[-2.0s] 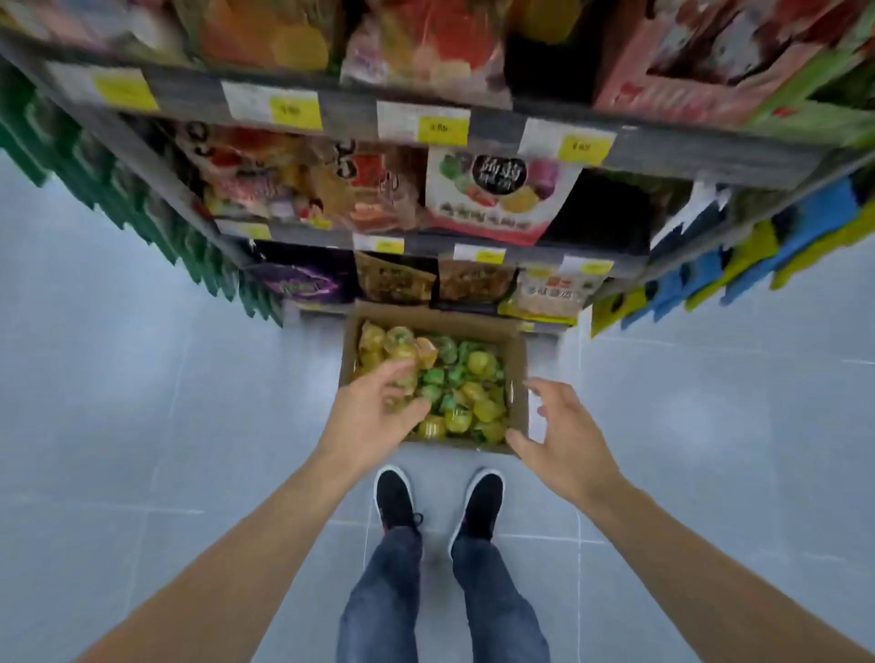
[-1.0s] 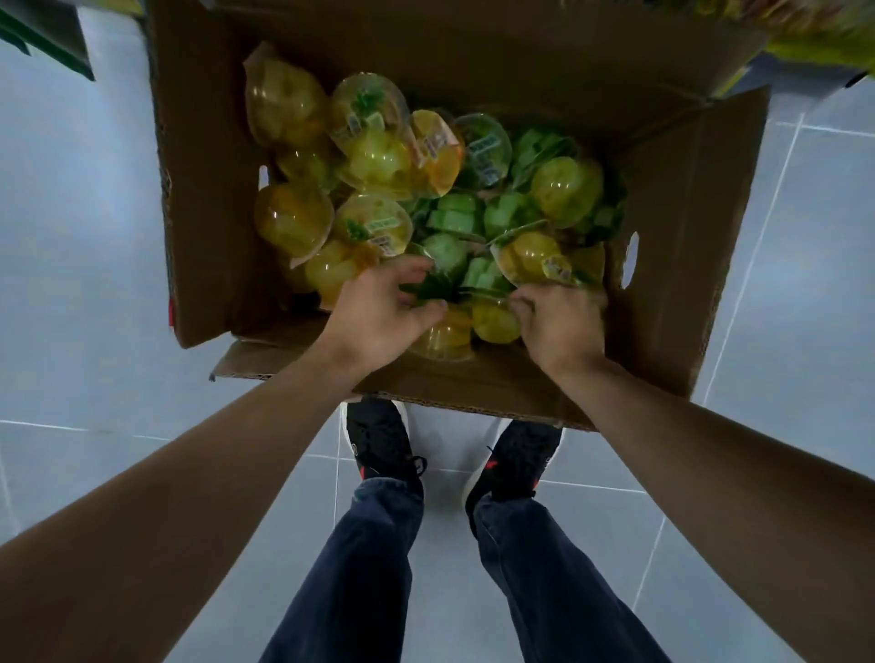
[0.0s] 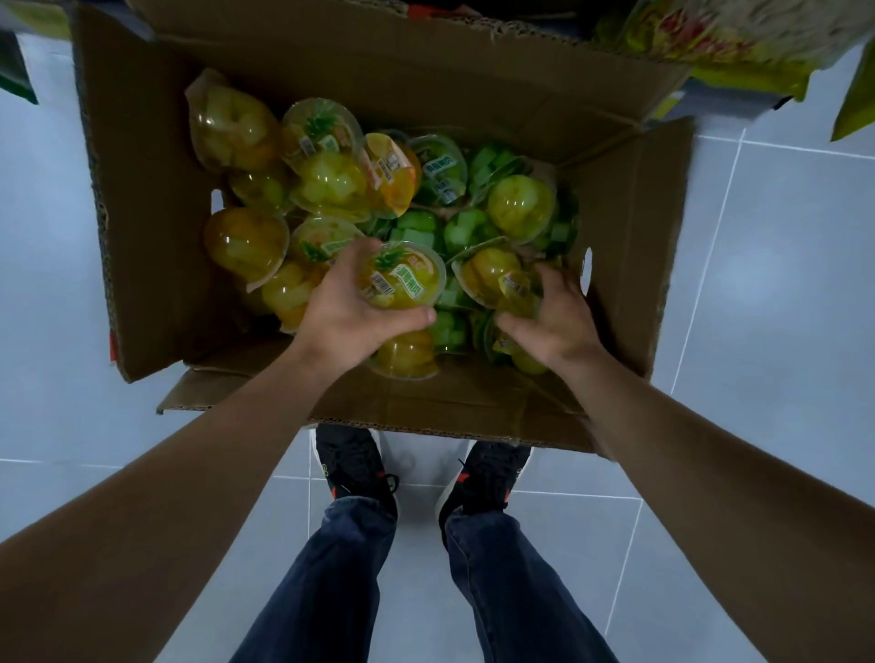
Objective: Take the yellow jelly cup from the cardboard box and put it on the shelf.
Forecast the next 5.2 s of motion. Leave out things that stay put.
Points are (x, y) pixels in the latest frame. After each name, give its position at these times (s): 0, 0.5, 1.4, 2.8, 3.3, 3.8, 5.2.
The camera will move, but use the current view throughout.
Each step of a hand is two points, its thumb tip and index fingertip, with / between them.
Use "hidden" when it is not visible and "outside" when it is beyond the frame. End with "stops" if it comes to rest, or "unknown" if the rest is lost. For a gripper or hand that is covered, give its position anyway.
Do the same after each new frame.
yellow pineapple jelly cup: (402, 278) (389, 296) hidden hidden hidden hidden hidden
left hand: (433, 313)/(384, 241) (411, 327)/(375, 265) unknown
right hand: (495, 310)/(531, 258) (500, 335)/(521, 275) unknown

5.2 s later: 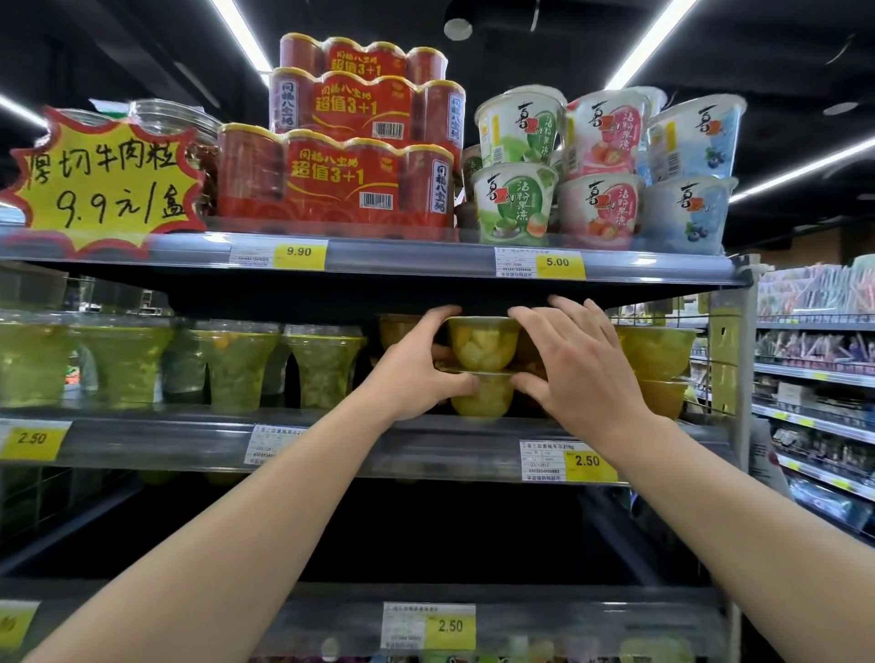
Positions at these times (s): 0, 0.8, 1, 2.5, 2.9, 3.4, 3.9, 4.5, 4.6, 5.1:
orange-yellow fruit jelly cup: hidden hidden hidden outside outside outside outside (357, 647) (357, 576) (388, 373)
orange-yellow fruit jelly cup: hidden hidden hidden outside outside outside outside (549, 650) (533, 591) (485, 437)
left hand: (480, 381)/(461, 308) outside/(387, 607) outside outside outside outside outside outside/(355, 639) (370, 622)/(360, 573) (410, 391)/(379, 375)
right hand: (513, 384)/(517, 315) outside/(470, 627) outside outside outside outside outside outside/(540, 574) (505, 627)/(528, 523) (459, 459)/(492, 379)

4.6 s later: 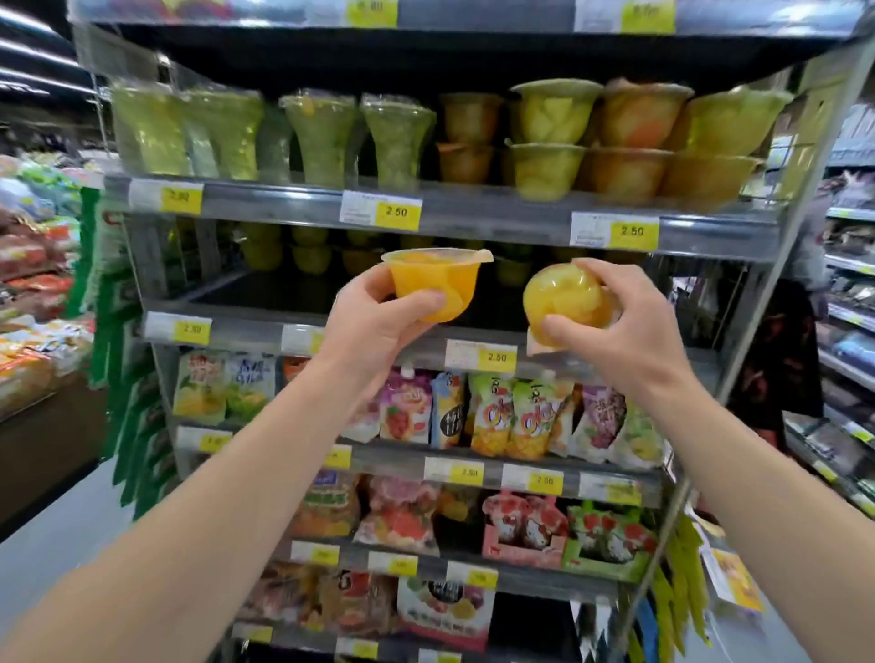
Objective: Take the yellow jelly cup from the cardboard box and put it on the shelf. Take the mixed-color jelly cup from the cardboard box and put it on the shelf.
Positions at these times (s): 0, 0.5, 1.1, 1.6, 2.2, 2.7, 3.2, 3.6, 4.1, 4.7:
orange-yellow fruit jelly cup: (435, 282) (457, 140) (462, 159) (462, 164) (462, 164) (462, 164) (462, 164) (462, 164) (462, 164) hidden
orange-yellow fruit jelly cup: (566, 303) (543, 183) (575, 179) (537, 205) (467, 193) (475, 93) (462, 80) (460, 106) (460, 99) hidden
left hand: (446, 303)/(437, 277) (478, 150)/(449, 142) (485, 155)/(437, 171) (469, 216)/(478, 120) (470, 220)/(448, 126) (477, 89)/(454, 43) (451, 110)/(452, 47) (424, 137)/(426, 69) (416, 159)/(407, 99) (435, 544)/(429, 495)
right hand: (541, 322)/(570, 261) (518, 199)/(555, 132) (562, 190)/(579, 142) (549, 171)/(535, 200) (519, 167)/(481, 204) (497, 125)/(492, 71) (483, 93)/(486, 59) (476, 95)/(480, 65) (494, 153)/(505, 88) (473, 559)/(487, 501)

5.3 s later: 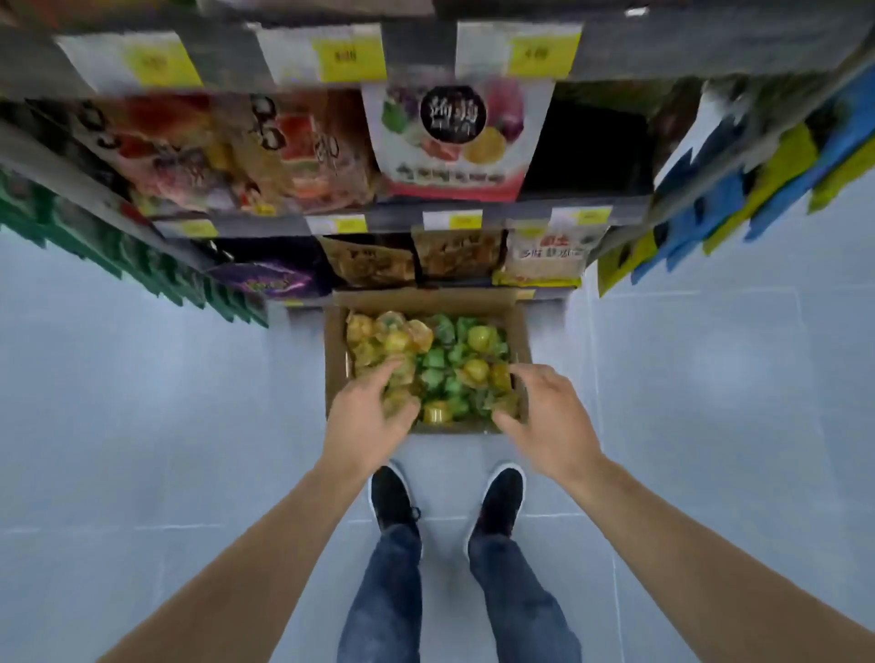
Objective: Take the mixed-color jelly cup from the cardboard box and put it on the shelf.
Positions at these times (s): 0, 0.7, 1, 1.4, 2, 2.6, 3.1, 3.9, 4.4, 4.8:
yellow jelly cup with green-printed lid: (398, 402) (401, 399) (405, 406) (403, 405) (360, 388) (311, 531) hidden hidden hidden hidden
deep yellow jelly cup: (436, 411) (436, 411) (429, 413) (438, 408) (456, 395) hidden hidden hidden hidden hidden
left hand: (417, 404)/(404, 364) (401, 408)/(398, 383) (401, 412)/(405, 390) (398, 405)/(400, 386) (359, 389)/(355, 370) (279, 501)/(297, 424) unknown
right hand: (496, 412)/(509, 369) (432, 412)/(443, 394) (421, 417)/(429, 399) (430, 405)/(441, 392) (456, 382)/(467, 356) outside unknown

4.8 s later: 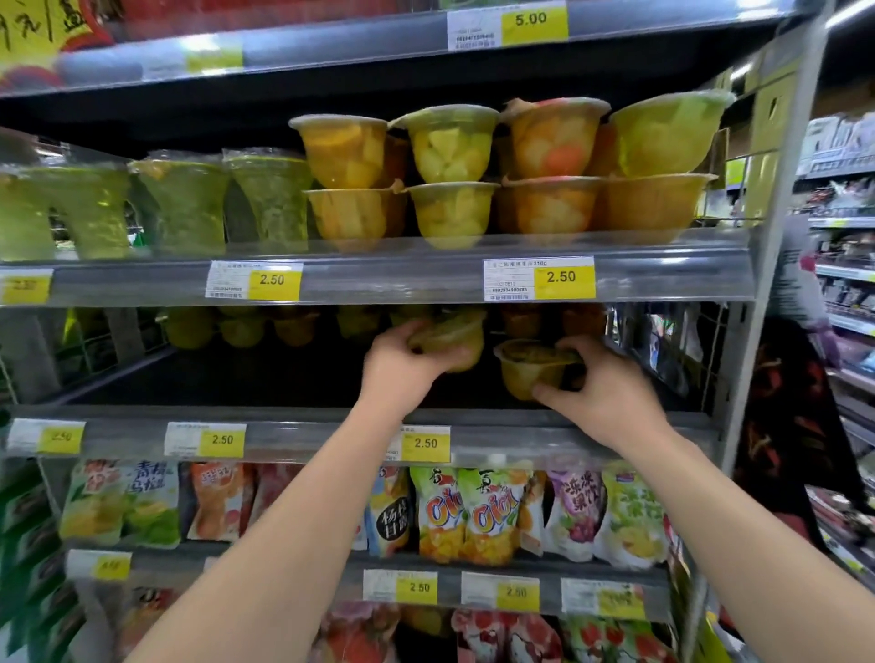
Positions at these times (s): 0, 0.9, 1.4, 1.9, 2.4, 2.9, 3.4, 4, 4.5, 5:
yellow jelly cup with green-printed lid: (451, 340) (530, 330) (578, 323) (601, 316) stops
deep yellow jelly cup: (533, 369) (529, 378) (574, 375) (596, 363) stops
left hand: (473, 352)/(440, 320) (542, 338)/(506, 285) (580, 364)/(552, 296) (602, 358)/(576, 292) (546, 390)/(529, 335) outside/(424, 643) outside outside outside outside
right hand: (529, 388)/(559, 344) (542, 371)/(568, 295) (588, 360)/(611, 294) (613, 348)/(636, 289) (605, 418)/(626, 366) outside outside outside outside outside

